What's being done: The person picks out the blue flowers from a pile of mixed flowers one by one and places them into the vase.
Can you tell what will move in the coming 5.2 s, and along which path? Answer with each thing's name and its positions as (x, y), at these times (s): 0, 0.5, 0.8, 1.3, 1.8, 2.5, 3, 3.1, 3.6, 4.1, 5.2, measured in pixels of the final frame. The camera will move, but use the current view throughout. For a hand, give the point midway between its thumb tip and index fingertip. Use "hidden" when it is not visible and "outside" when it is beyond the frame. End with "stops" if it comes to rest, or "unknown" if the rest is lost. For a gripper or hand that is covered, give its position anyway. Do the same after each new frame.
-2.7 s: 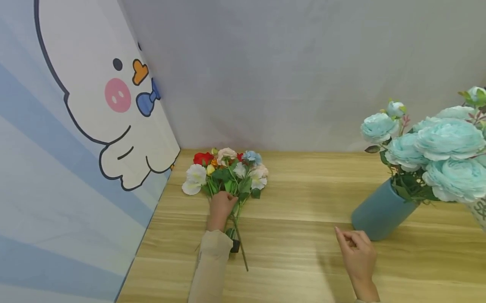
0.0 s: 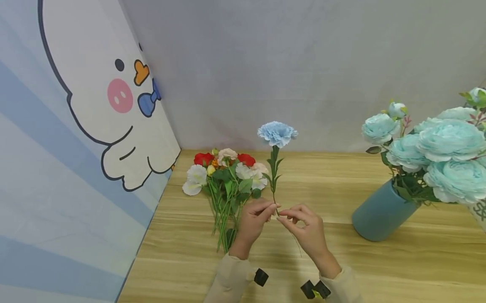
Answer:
light blue carnation: (273, 176) (279, 179) (282, 182) (304, 175) (360, 154) (452, 142) (463, 139) (466, 138) (451, 136) (446, 137) (425, 142)
left hand: (272, 204) (274, 205) (275, 206) (271, 210) (266, 213) (265, 214) (264, 215) stops
right hand: (275, 213) (275, 213) (275, 211) (290, 202) (329, 182) (402, 160) (420, 153) (422, 152) (411, 155) (407, 157) (394, 162)

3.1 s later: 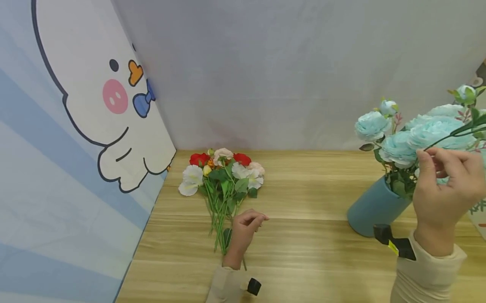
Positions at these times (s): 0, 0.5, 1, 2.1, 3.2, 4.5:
light blue carnation: (454, 134) (440, 132) (436, 134) (416, 139) (409, 151) hidden
right hand: (413, 149) (403, 152) (398, 153) (387, 159) (380, 169) unknown

